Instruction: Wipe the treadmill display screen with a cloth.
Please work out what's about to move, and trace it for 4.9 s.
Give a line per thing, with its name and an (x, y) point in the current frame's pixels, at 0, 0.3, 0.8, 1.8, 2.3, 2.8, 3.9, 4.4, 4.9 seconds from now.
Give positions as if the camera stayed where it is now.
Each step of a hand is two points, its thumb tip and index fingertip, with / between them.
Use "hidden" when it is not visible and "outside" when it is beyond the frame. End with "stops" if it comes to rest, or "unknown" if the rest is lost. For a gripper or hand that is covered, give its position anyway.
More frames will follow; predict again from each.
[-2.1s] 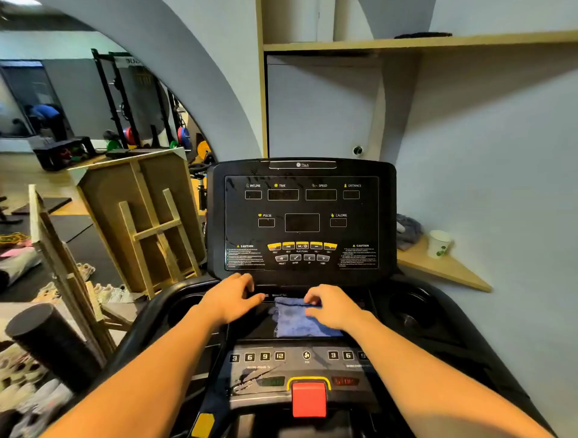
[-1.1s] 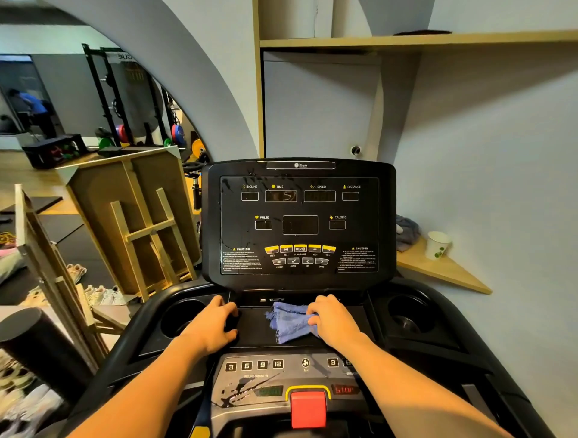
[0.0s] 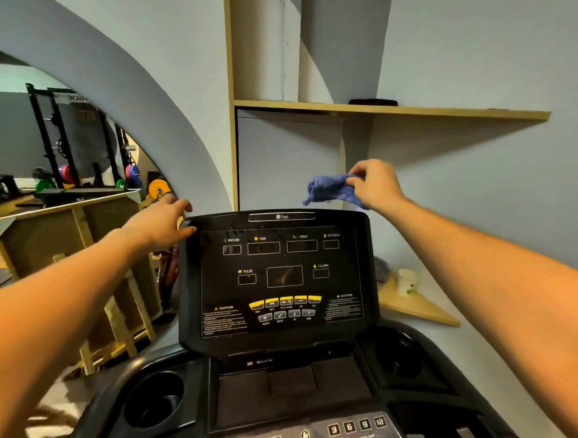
blue cleaning cloth: (336, 190) (348, 219) (348, 221) (351, 307) (351, 321) (333, 323) (257, 335) (227, 337) (221, 324)
left hand: (195, 230)/(190, 208) (207, 227)/(200, 211) (189, 227)/(194, 212) (192, 234)/(191, 213) (192, 233)/(189, 212) (190, 234)/(188, 213) (187, 232)/(184, 210) (187, 236)/(182, 212) (189, 276)/(180, 247)
right hand: (352, 180)/(352, 182) (359, 222)/(357, 218) (344, 236)/(343, 212) (351, 329)/(345, 302) (349, 341)/(343, 316) (325, 344)/(320, 322) (244, 370)/(242, 344) (216, 372)/(210, 341) (229, 342)/(202, 322)

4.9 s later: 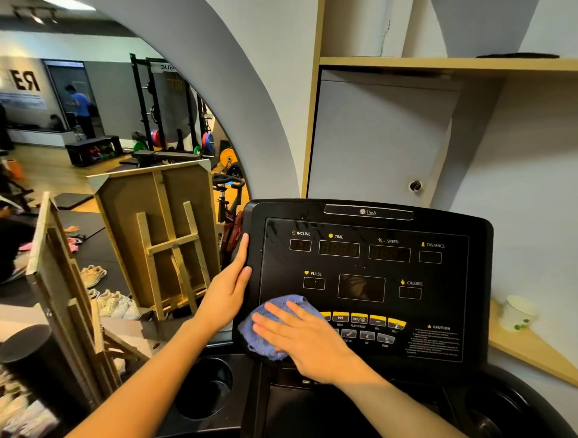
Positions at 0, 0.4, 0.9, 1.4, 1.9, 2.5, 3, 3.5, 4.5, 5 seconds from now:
blue cleaning cloth: (280, 326) (277, 280) (269, 228) (357, 214) (442, 231) (444, 282) (423, 311) (359, 259) (292, 272) (292, 313)
left hand: (251, 267)/(245, 233) (249, 308)/(243, 275) (251, 308)/(238, 277) (252, 311)/(241, 276) (263, 274)/(254, 241) (261, 237)/(253, 207) stops
right hand: (286, 348)/(260, 320) (277, 298)/(254, 273) (267, 247)/(248, 215) (347, 229)/(343, 194) (428, 238)/(437, 208) (427, 293)/(443, 265) (402, 310)/(422, 288) (332, 260)/(359, 237) (271, 289)/(274, 250) (278, 340)/(271, 297)

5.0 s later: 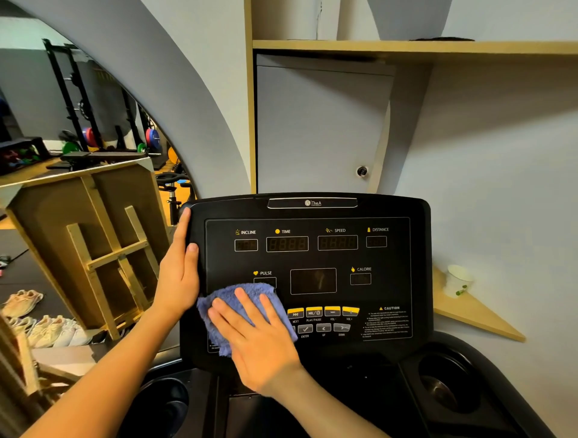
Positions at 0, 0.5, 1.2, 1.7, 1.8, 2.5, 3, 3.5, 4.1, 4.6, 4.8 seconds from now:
blue cleaning cloth: (245, 317) (275, 335) (355, 333) (405, 334) (406, 334) (408, 243) (402, 213) (307, 214) (217, 246) (212, 316) (221, 335)
left hand: (195, 243)/(186, 210) (197, 243)/(187, 211) (197, 244)/(187, 211) (198, 244)/(187, 210) (199, 244)/(187, 211) (198, 243)/(186, 210) (197, 243)/(187, 211) (197, 240)/(186, 208) (172, 215)/(157, 178) (186, 225)/(177, 192) (194, 244)/(180, 210)
right hand: (232, 348)/(219, 304) (272, 366)/(256, 329) (354, 360)/(337, 325) (410, 359)/(386, 321) (411, 359)/(389, 320) (403, 257)/(394, 224) (383, 218)/(397, 186) (277, 225)/(294, 182) (196, 277)/(183, 234) (201, 353)/(180, 314) (212, 372)/(194, 333)

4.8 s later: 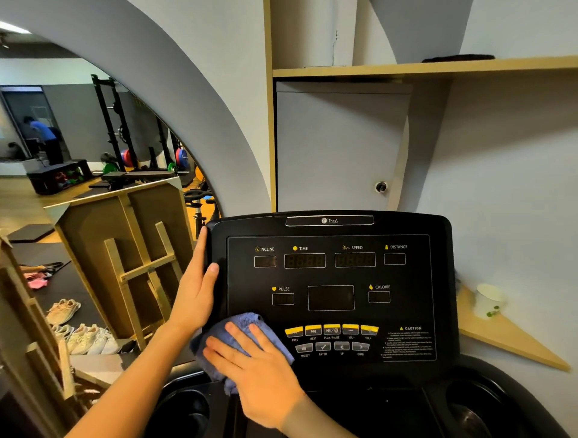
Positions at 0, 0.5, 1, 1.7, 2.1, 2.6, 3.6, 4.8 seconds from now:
blue cleaning cloth: (240, 349) (267, 366) (320, 366) (387, 363) (411, 359) (430, 304) (279, 234) (335, 352)
left hand: (216, 260)/(204, 228) (221, 279)/(201, 246) stops
right hand: (232, 386)/(215, 346) (269, 402)/(255, 371) (325, 402)/(308, 373) (398, 397)/(378, 366) (416, 385)/(404, 360) (426, 323)/(423, 296) (254, 252)/(268, 219) (332, 383)/(324, 344)

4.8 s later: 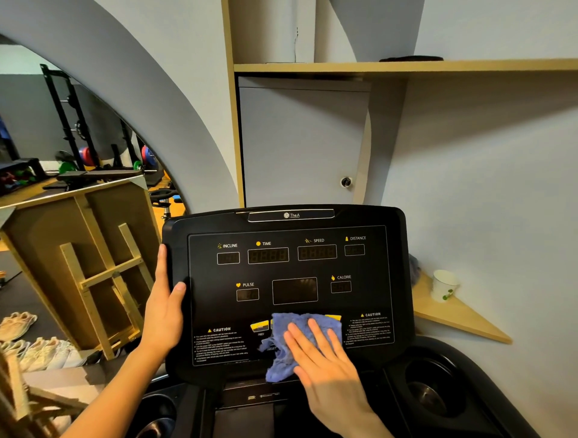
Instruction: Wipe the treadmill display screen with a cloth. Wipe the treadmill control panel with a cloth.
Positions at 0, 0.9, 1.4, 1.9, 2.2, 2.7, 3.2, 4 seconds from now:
blue cleaning cloth: (302, 343) (334, 255) (266, 268) (262, 316) (288, 339) (335, 340) (417, 378) outside
left hand: (182, 281)/(162, 245) (183, 280)/(162, 245) (183, 281)/(162, 246) (183, 283)/(162, 248) (187, 315)/(164, 281) (179, 368)/(161, 329) outside/(151, 412) outside
right hand: (299, 373)/(291, 336) (320, 269)/(326, 240) (243, 294)/(251, 255) (257, 346)/(243, 317) (294, 368)/(272, 353) (341, 365)/(325, 345) (429, 411)/(414, 385) outside

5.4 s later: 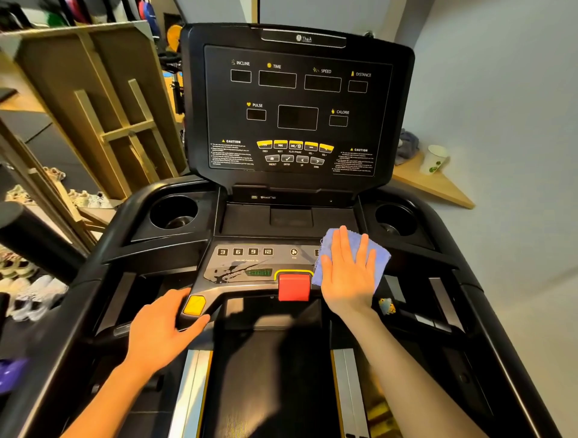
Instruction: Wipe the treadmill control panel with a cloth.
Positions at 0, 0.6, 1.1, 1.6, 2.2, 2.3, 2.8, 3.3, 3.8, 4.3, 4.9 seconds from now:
blue cleaning cloth: (351, 259) (319, 257) (271, 256) (239, 261) (214, 281) (214, 284) (218, 290) (255, 284) (318, 285) (364, 293) (366, 280)
right hand: (324, 256)/(340, 236) (289, 249)/(304, 231) (239, 256)/(253, 226) (207, 266)/(219, 234) (188, 302)/(185, 270) (189, 308)/(182, 278) (212, 314)/(191, 291) (252, 312)/(236, 280) (308, 310)/(303, 277) (352, 319)/(350, 286) (357, 293)/(368, 260)

